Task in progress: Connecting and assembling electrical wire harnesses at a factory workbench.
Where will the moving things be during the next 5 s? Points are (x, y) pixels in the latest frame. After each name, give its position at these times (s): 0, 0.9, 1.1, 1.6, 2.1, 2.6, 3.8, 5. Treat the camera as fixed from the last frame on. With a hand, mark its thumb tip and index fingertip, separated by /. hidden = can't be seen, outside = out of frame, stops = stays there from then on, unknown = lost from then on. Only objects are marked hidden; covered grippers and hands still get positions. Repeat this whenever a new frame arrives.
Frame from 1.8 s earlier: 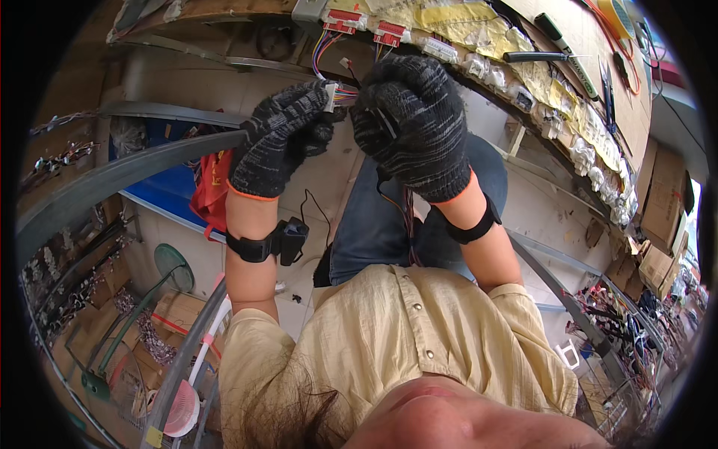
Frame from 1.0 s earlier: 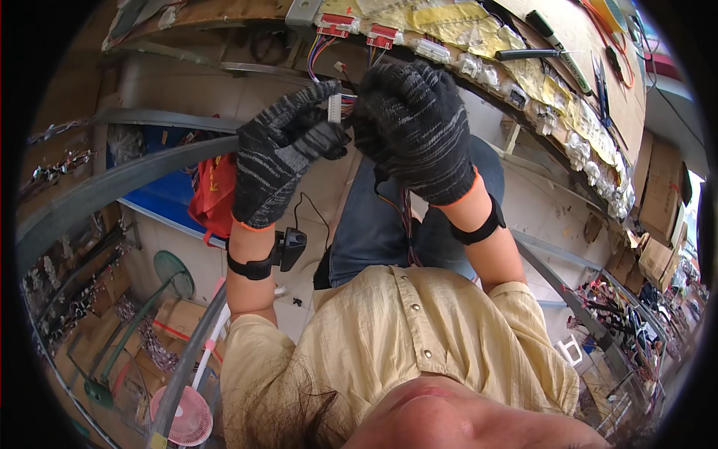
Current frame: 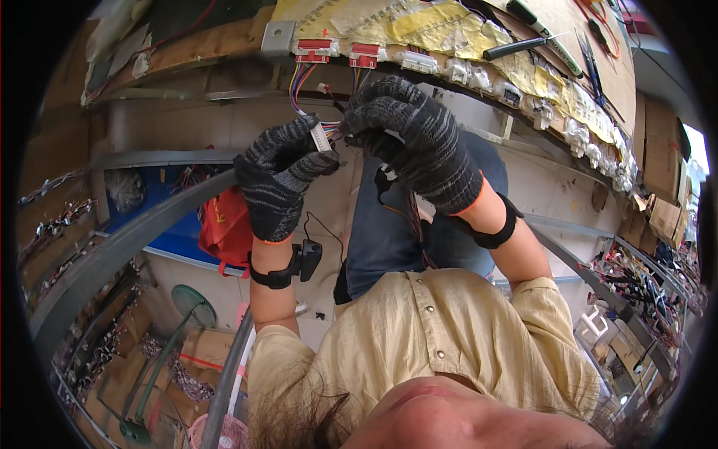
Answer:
multicolored wire harness with white connectors: (402, 189) (410, 201) (411, 205) (409, 207) (413, 212) (413, 210) (412, 199) (403, 164)
black-handled needle pick: (518, 46) (518, 46) (518, 46) (518, 46) (518, 46) (518, 46) (518, 46) (649, 154)
left hand: (331, 159)/(310, 124) (326, 143)/(310, 111) (327, 142)/(311, 110) (321, 147)/(307, 114) (322, 152)/(307, 117) (321, 142)/(309, 114) (325, 138)/(313, 107) (347, 155)/(329, 125)
right hand: (358, 145)/(349, 127) (356, 127)/(354, 108) (364, 133)/(345, 111) (357, 130)/(337, 110) (347, 127)/(329, 100) (345, 135)/(326, 112) (377, 134)/(369, 118) (579, 120)/(582, 101)

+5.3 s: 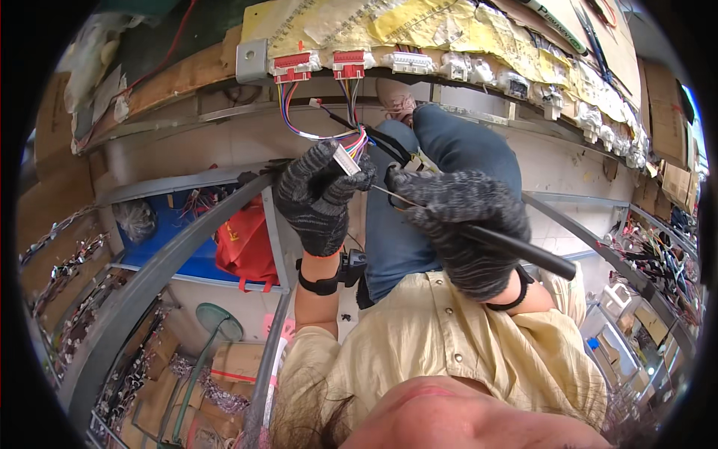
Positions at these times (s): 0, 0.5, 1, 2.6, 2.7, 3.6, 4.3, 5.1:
multicolored wire harness with white connectors: (406, 159) (385, 149) (388, 148) (409, 168) (410, 167) (345, 137) stops
black-handled needle pick: (494, 239) (472, 226) (481, 228) (546, 153) (578, 117) hidden hidden hidden
left hand: (358, 180)/(331, 150) (360, 186)/(323, 153) (364, 189)/(329, 152) (351, 180)/(319, 146) (348, 179)/(318, 144) (336, 170)/(307, 137) (336, 176)/(313, 139) (339, 167)/(313, 140)
right hand: (444, 212)/(459, 208) (403, 192)/(411, 179) (405, 182)/(414, 166) (473, 159)/(492, 120) (507, 133)/(517, 93) (385, 153)/(376, 136) (389, 170)/(362, 150) (384, 163)/(361, 141)

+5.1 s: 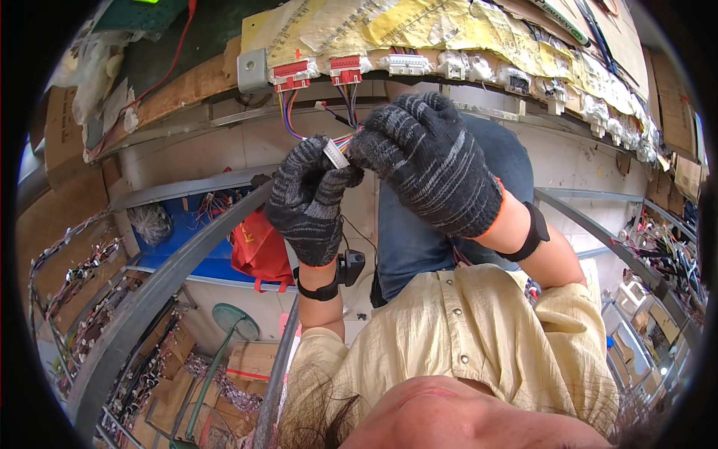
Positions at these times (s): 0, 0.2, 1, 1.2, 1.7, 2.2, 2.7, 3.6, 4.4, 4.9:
multicolored wire harness with white connectors: (348, 139) (351, 137) (418, 162) (420, 163) (419, 162) (415, 153) stops
left hand: (342, 171)/(315, 145) (345, 168)/(316, 144) (354, 132)/(345, 110) (350, 107)/(344, 89) (320, 85)/(330, 81) (332, 39)/outside unknown
right hand: (385, 166)/(361, 145) (387, 159)/(369, 138) (411, 99)/(393, 96) (411, 92)/(393, 94) (423, 103)/(407, 107) (582, 280)/(591, 246) (639, 352)/(655, 329) unknown

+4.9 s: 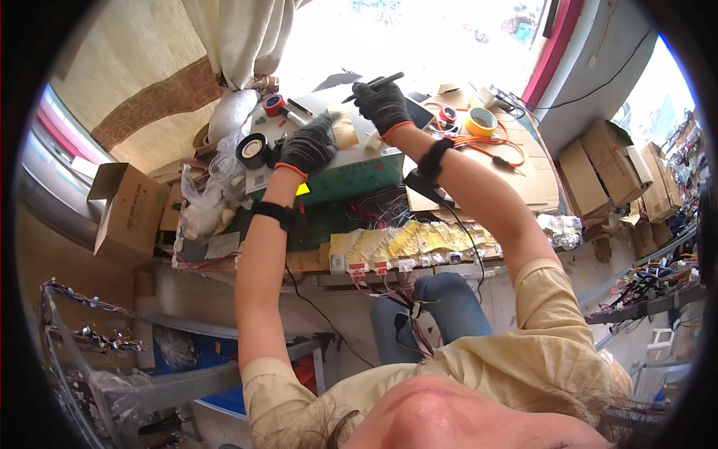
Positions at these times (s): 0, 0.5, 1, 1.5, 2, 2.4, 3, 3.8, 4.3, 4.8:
multicolored wire harness with white connectors: (414, 309) (414, 309) (414, 309) (422, 313) (428, 302) (429, 304) (399, 287) (428, 310) (428, 322) (427, 322)
slim black pen-like tool: (374, 86) (389, 116) hidden hidden hidden hidden hidden hidden hidden hidden
left hand: (331, 143)/(336, 121) (384, 162)/(341, 94) (355, 136)/(349, 123) (322, 224)/(281, 217) (372, 300)/(368, 289) (386, 305)/(385, 297) (414, 304)/(408, 295) (464, 346)/(463, 331) (418, 354)/(424, 351) (373, 366)/(394, 369)
right hand: (361, 90)/(367, 98) (355, 160)/(371, 148) (478, 158)/(496, 119) (441, 307)/(438, 294) (434, 270)/(432, 266) (433, 270)/(437, 263) (414, 294)/(409, 288) (421, 270)/(422, 273) (415, 278)/(410, 270) (425, 267)/(412, 272)

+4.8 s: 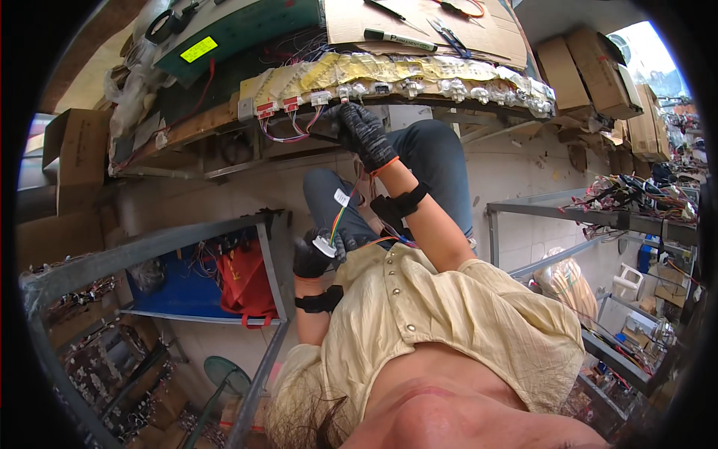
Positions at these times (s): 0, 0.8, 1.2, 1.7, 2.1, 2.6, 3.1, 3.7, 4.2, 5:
multicolored wire harness with white connectors: (359, 177) (361, 184) (354, 183) (378, 155) (377, 152) (375, 157) (403, 190) (437, 253) (416, 219) (433, 169)
left hand: (301, 233)/(323, 236) (330, 231)/(348, 233) (305, 212)/(325, 210) (374, 187)/(351, 162) (342, 202)/(324, 183) (333, 210)/(307, 192) (402, 228)/(397, 207) (447, 273)/(443, 254) (410, 223)/(410, 211) (398, 134)/(410, 139)
right hand: (344, 106)/(331, 114) (340, 111)/(327, 114) (343, 105)/(332, 110) (385, 117)/(376, 117) (379, 109)/(367, 114) (377, 107)/(366, 114) (515, 145)/(508, 128) (464, 264)/(449, 254) (472, 218)/(473, 210) (454, 129)/(457, 114)

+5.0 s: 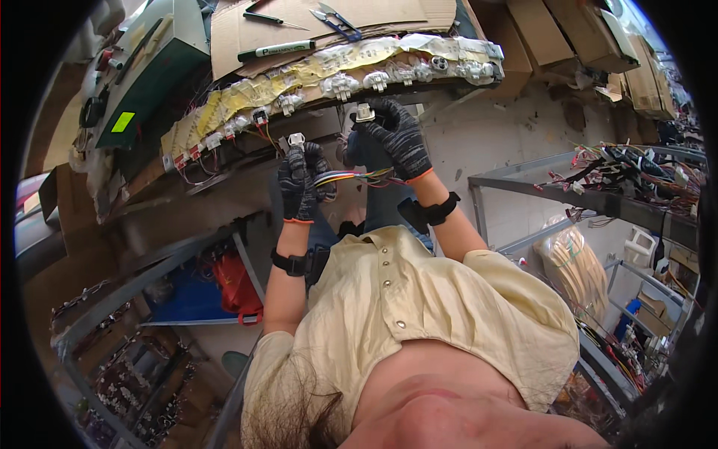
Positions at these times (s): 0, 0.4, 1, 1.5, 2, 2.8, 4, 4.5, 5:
multicolored wire harness with white connectors: (342, 176) (333, 159) (341, 145) (362, 154) (355, 187) (357, 169) (329, 159) (316, 158) (386, 108)
left hand: (298, 149)/(315, 149) (295, 131)/(315, 132) (284, 115)/(308, 119) (301, 133)/(281, 123) (379, 189)/(381, 179) (383, 180)/(383, 165) (385, 109)/(380, 102) (375, 105)/(371, 101) (390, 100)/(382, 98)
right hand: (363, 126)/(368, 107) (342, 122)/(360, 101) (362, 181)/(388, 150) (464, 140)/(452, 133) (361, 216)/(364, 203) (426, 136)/(433, 131) (413, 95)/(405, 92) (396, 118)/(375, 114) (455, 127)/(449, 131)

